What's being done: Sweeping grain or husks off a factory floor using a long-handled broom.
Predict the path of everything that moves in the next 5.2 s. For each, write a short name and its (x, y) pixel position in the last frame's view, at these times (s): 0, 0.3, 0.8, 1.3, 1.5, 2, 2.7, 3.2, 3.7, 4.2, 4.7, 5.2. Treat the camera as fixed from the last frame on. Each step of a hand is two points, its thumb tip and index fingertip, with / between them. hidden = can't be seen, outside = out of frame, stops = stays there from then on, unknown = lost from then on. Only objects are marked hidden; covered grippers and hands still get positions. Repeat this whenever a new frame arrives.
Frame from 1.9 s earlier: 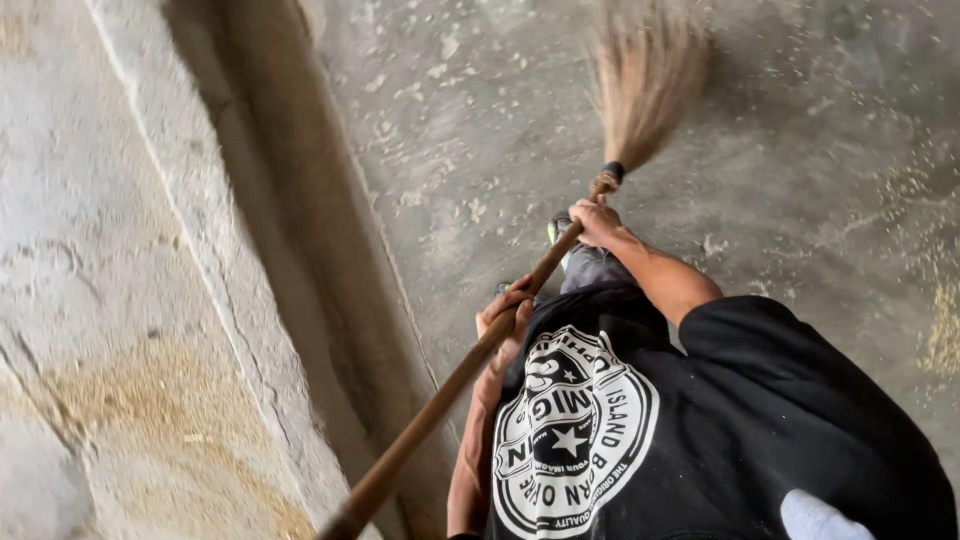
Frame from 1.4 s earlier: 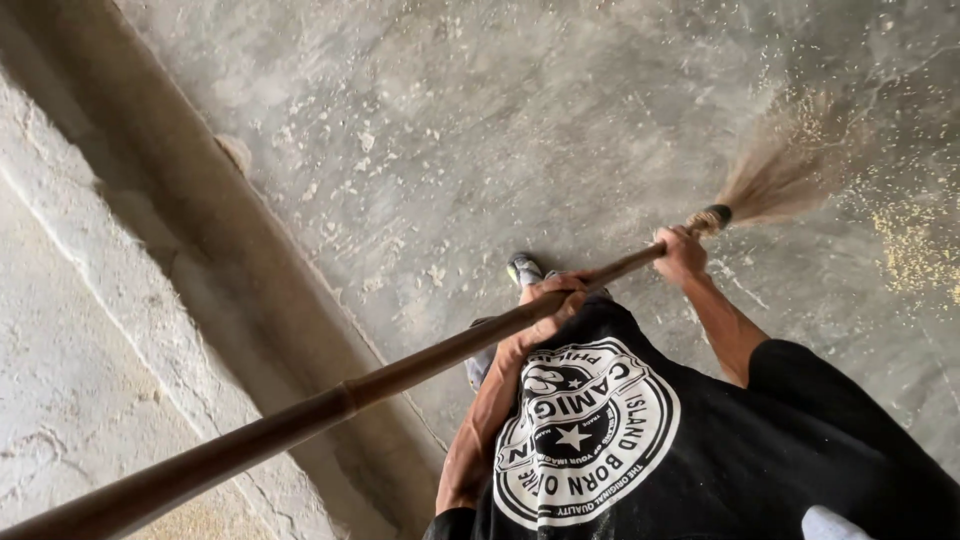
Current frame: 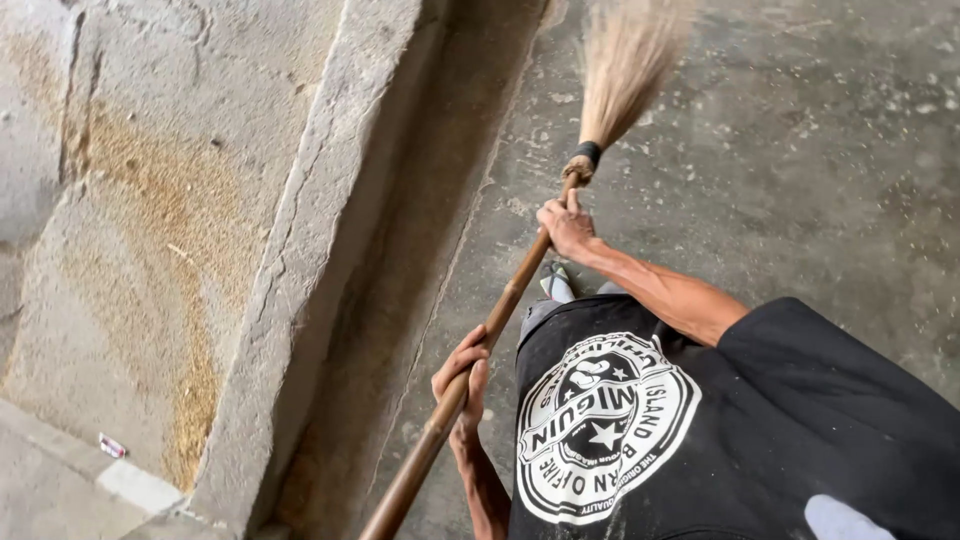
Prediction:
long-handled straw broom: (519, 280) (460, 304) (451, 339) (514, 271) (584, 241) (774, 253) (853, 260) (657, 116) (490, 222) (507, 243) (591, 120) (785, 83)
left hand: (485, 361)/(487, 353) (436, 411)/(438, 400) (441, 420)/(441, 407) (494, 308)/(495, 301) (572, 253)/(573, 250) (792, 228)/(793, 228) (886, 217)/(886, 220) (598, 143)/(602, 142) (487, 306)/(487, 295) (513, 283)/(509, 274) (597, 102)/(594, 102) (834, 19)/(829, 26)
right hand: (540, 229)/(543, 223) (467, 264)/(465, 255) (466, 311)/(453, 309) (535, 251)/(526, 240) (605, 235)/(607, 222) (800, 284)/(804, 277) (875, 310)/(882, 306) (676, 114)/(687, 95) (493, 196)/(482, 187) (515, 226)/(500, 226) (601, 122)/(594, 114) (797, 126)/(802, 118)

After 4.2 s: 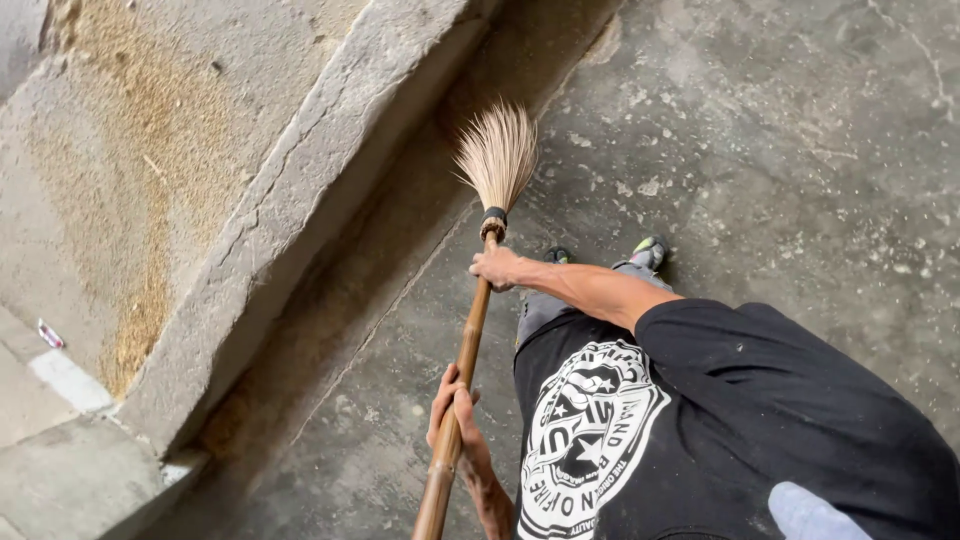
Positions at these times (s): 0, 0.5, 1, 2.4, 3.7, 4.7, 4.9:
long-handled straw broom: (475, 318) (592, 227) (782, 257) (760, 154) (583, 205) (840, 105) (892, 139)
left hand: (459, 393)/(459, 381) (591, 253)/(590, 247) (837, 249)/(832, 250) (735, 142)/(738, 140) (613, 244)/(605, 236) (898, 48)/(892, 54) outside
right hand: (494, 283)/(480, 278) (608, 210)/(604, 199) (784, 279)/(792, 274) (798, 171)/(812, 153) (573, 188)/(564, 187) (831, 148)/(840, 137) (876, 195)/(879, 189)

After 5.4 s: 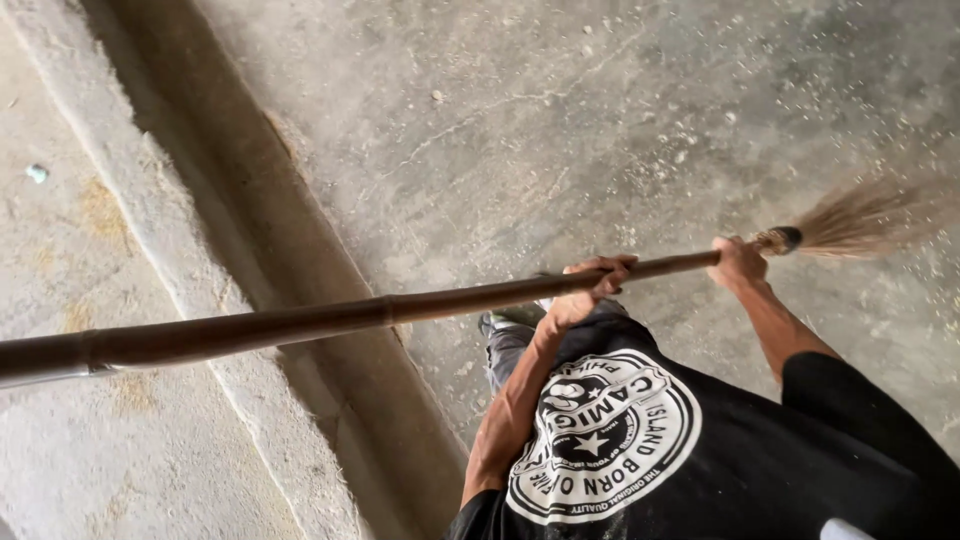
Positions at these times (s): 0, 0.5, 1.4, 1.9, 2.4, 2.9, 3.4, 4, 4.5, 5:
long-handled straw broom: (645, 270) (483, 274) (398, 479) (384, 387) (387, 262) (478, 165) (551, 145) (357, 148) (295, 298) (341, 343)
left hand: (618, 278)/(625, 272) (442, 325)/(445, 317) outside (365, 450)/(364, 444) (348, 287)/(352, 284) (432, 156)/(437, 154) (505, 130)/(510, 127) (294, 193)/(300, 191) (287, 360)/(283, 355) (324, 368)/(321, 366)
right hand: (714, 260)/(716, 252) (530, 209)/(532, 201) (405, 426)/(390, 435) (400, 342)/(387, 346) (423, 230)/(413, 224) (533, 155)/(530, 147) (618, 143)/(622, 135) (407, 122)/(399, 106) (298, 258)/(291, 260) (362, 323)/(353, 334)

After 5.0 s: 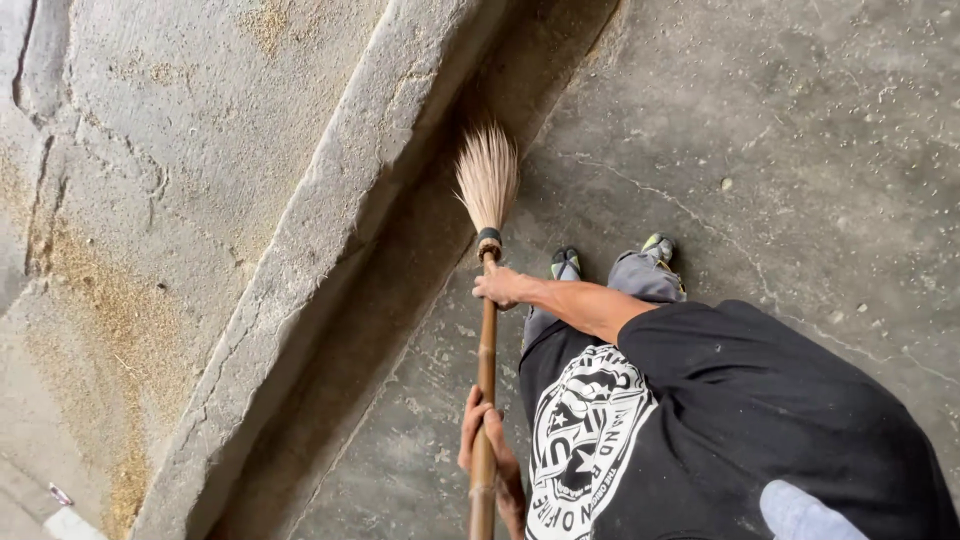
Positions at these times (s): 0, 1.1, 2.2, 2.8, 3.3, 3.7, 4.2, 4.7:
long-handled straw broom: (487, 337) (754, 241) (892, 270) (638, 129) (543, 208) (584, 174) (695, 66) (863, 16)
left hand: (489, 413)/(487, 403) (783, 248)/(782, 245) outside (604, 171)/(604, 167) (556, 265)/(552, 253) (603, 193)/(598, 188) (739, 40)/(733, 41) outside
right hand: (497, 301)/(482, 298) (768, 241)/(777, 235) (886, 314)/(895, 314) (673, 101)/(678, 84) (545, 183)/(531, 174) (584, 163)/(571, 160) (686, 87)/(676, 72) (836, 63)/(847, 50)

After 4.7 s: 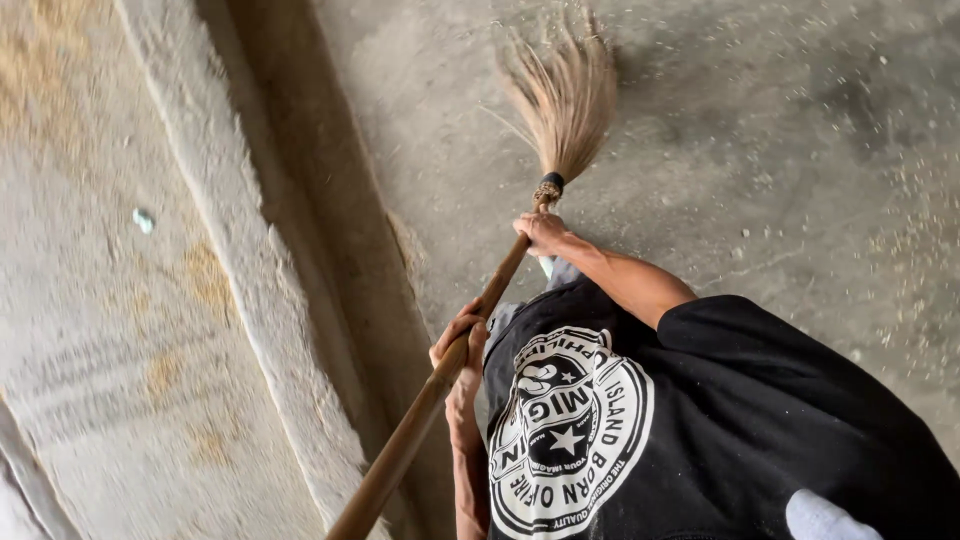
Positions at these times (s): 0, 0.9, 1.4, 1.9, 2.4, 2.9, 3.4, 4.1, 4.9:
long-handled straw broom: (499, 279) (644, 233) (479, 250) (374, 400) (402, 422) (376, 315) (447, 163) (619, 118) (364, 111)
left hand: (480, 325)/(481, 319) (607, 244)/(612, 242) (432, 304)/(433, 298) (371, 510)/(368, 501) (380, 498)/(380, 489) (342, 377)/(342, 369) (405, 164)/(410, 161) (581, 71)/(587, 73) (316, 153)/(317, 149)
right hand: (527, 243)/(523, 234) (706, 223)/(707, 217) (529, 184)/(535, 178) (385, 330)/(371, 328) (416, 368)/(404, 374) (405, 273)/(393, 271) (490, 142)/(485, 131) (676, 133)/(686, 128) (399, 62)/(400, 52)

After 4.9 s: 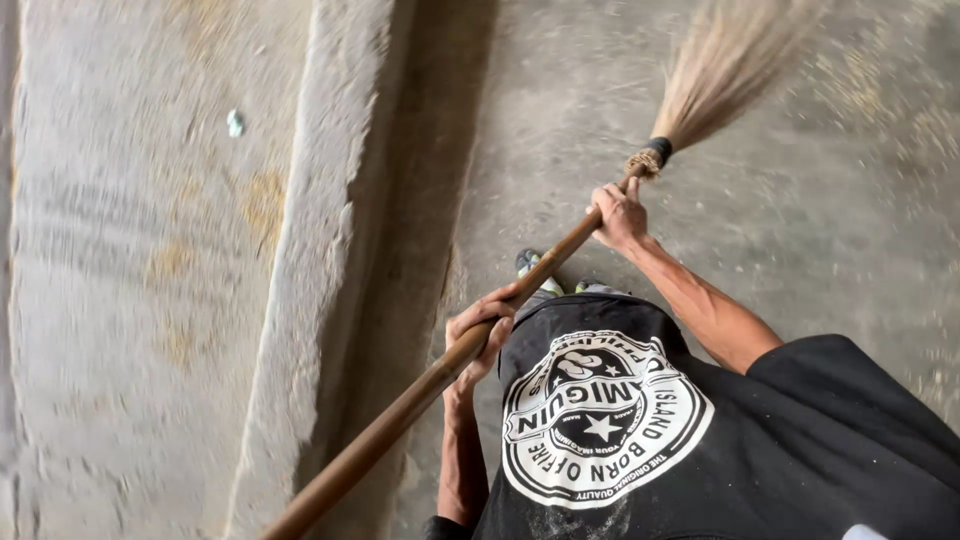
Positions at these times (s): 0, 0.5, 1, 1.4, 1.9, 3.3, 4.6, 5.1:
long-handled straw broom: (549, 264) (434, 342) (459, 337) (483, 266) (598, 178) (685, 115) (469, 214) (522, 83)
left hand: (510, 319)/(512, 314) (425, 437)/(424, 428) (449, 397)/(448, 388) (467, 307)/(467, 299) (597, 182)/(596, 181) (662, 96)/(664, 95) (447, 236)/(449, 232) (514, 56)/(512, 58)
right hand: (588, 212)/(595, 205) (440, 281)/(430, 276) (470, 298)/(458, 299) (497, 238)/(486, 234) (615, 171)/(615, 158) (734, 110)/(745, 108) (487, 202)/(476, 203) (539, 93)/(528, 89)

